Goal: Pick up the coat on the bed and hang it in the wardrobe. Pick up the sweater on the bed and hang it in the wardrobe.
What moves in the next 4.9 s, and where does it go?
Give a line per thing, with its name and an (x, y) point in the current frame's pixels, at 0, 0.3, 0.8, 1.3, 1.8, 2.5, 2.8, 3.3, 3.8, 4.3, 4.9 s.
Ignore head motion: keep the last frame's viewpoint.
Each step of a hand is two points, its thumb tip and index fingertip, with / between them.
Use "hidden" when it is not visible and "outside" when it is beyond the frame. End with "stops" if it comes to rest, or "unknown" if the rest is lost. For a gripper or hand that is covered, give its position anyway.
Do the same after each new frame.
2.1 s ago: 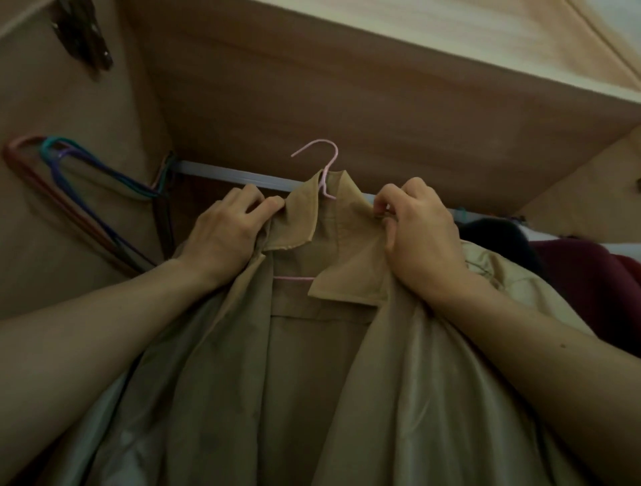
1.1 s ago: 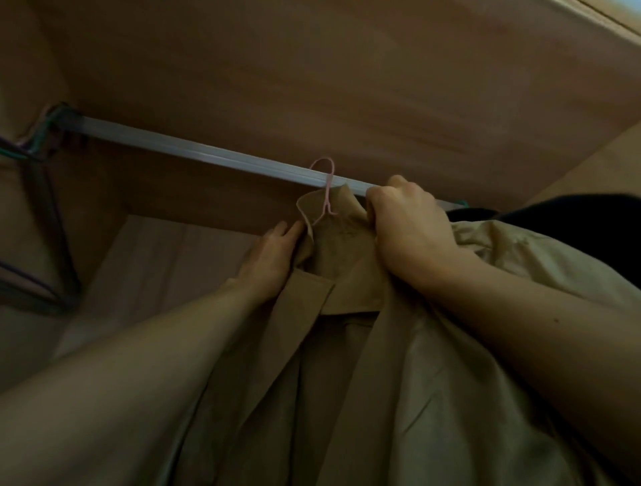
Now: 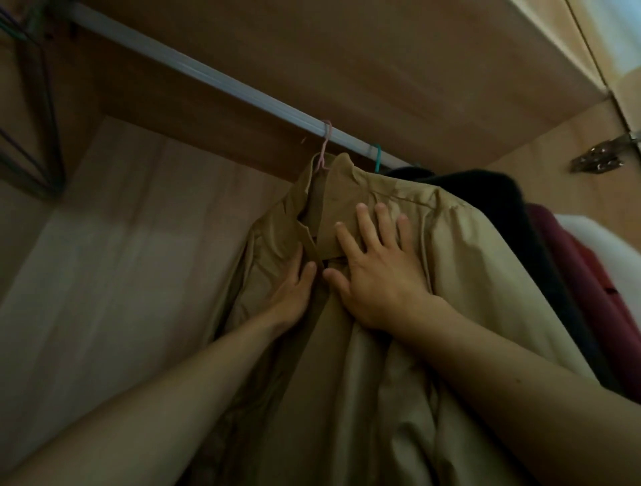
khaki coat on a pink hanger: (381, 351) (360, 360) hidden hidden hidden hidden hidden hidden hidden hidden hidden
left hand: (314, 258)/(303, 240) (287, 242)/(271, 219) (252, 249)/(238, 229) (289, 271)/(234, 225) unknown
right hand: (322, 262)/(337, 217) (284, 244)/(303, 195) (260, 309)/(282, 224) (345, 451)/(359, 279) unknown

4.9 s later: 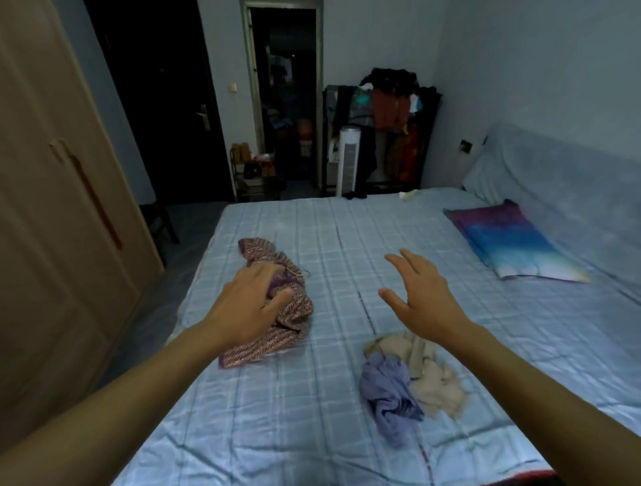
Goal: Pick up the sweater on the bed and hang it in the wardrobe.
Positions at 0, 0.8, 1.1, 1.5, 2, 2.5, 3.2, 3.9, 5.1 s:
purple-trimmed tweed sweater on a pink hanger: (280, 311) (280, 311) (280, 311) (280, 311) (280, 311) (273, 307) (278, 292) (278, 213) (270, 160)
left hand: (291, 289)/(285, 278) (259, 235)/(257, 234) (269, 228)/(261, 228) (275, 233)/(271, 234) (275, 244)/(274, 246) (277, 253)/(282, 252) (272, 240)/(276, 239) (258, 151)/(260, 150) (263, 84)/(265, 87)
right hand: (380, 288)/(390, 255) (312, 237)/(319, 216) (312, 232)/(317, 216) (309, 235)/(315, 223) (298, 254)/(304, 246) (294, 288)/(300, 282) (300, 268)/(305, 262) (315, 183)/(314, 175) (283, 100)/(283, 88)

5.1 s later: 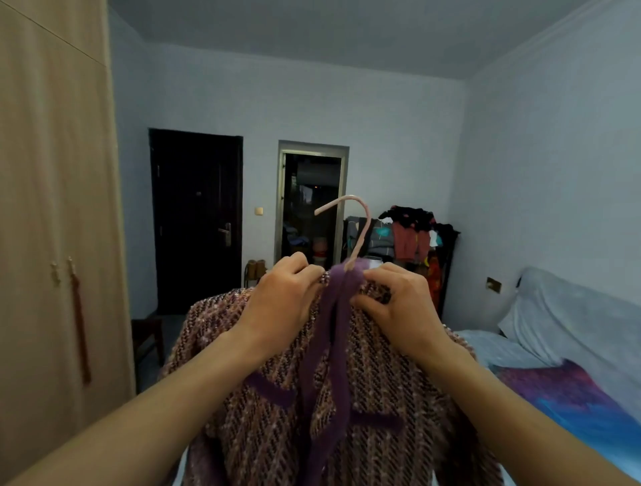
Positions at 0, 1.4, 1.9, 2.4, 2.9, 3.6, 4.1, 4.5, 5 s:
right hand: (350, 296)/(351, 280) outside unknown

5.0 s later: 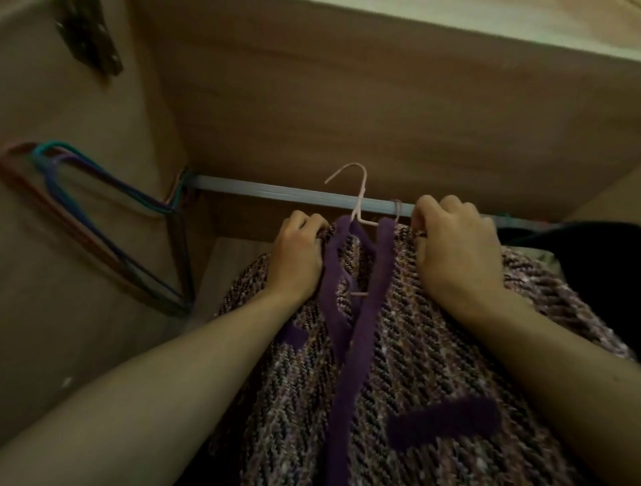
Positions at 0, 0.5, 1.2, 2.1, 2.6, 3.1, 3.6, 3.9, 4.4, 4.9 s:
purple-trimmed tweed sweater on a pink hanger: (376, 376) (382, 356) (434, 413) (522, 460) outside outside outside stops
left hand: (314, 237)/(324, 231) (339, 244)/(344, 245) (370, 320)/(333, 283) (444, 332)/(417, 303) (387, 341)/(380, 321) (374, 366)/(367, 338) (468, 379)/(402, 326) (635, 417)/(460, 312) unknown
right hand: (421, 234)/(417, 220) (410, 235)/(404, 214) (401, 326)/(398, 267) (476, 344)/(470, 281) (452, 379)/(446, 304) (436, 416)/(431, 327) outside/(549, 333) unknown

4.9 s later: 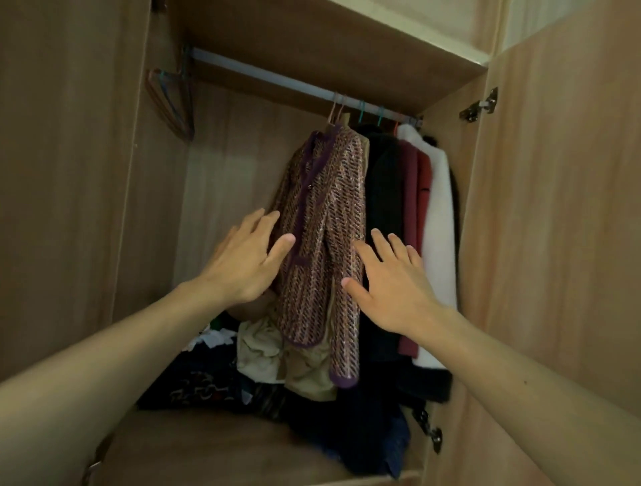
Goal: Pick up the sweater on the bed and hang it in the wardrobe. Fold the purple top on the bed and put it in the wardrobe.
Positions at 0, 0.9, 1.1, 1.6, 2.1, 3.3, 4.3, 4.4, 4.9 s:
left hand: (290, 235)/(275, 210) outside/(450, 436) outside unknown
right hand: (343, 277)/(357, 236) outside/(612, 450) outside unknown

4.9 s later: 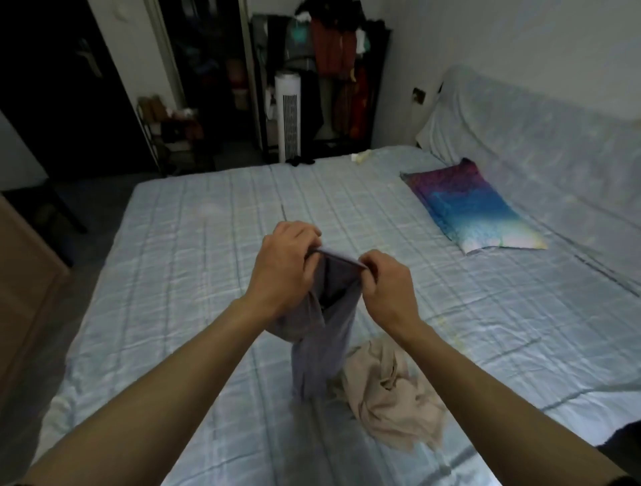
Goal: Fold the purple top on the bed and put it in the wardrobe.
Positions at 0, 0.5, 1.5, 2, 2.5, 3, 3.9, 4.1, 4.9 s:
light purple top: (320, 316) (281, 248) (271, 225) (241, 227) (182, 214) (206, 218) (227, 262) (225, 297) (232, 370)
left hand: (314, 254)/(318, 250) (225, 134)/(223, 138) (242, 128)/(245, 145) (213, 78)/(216, 98) (169, 111)/(172, 106) (186, 88)/(201, 97) (109, 252)/(115, 241) (121, 308)/(119, 299) (154, 356)/(161, 340)
right hand: (365, 273)/(360, 271) (316, 157)/(303, 159) (290, 161)/(289, 167) (251, 152)/(254, 166) (167, 96)/(176, 108) (220, 211)/(236, 203) (304, 225)/(296, 217) (301, 277)/(293, 272) (271, 307)/(267, 300)

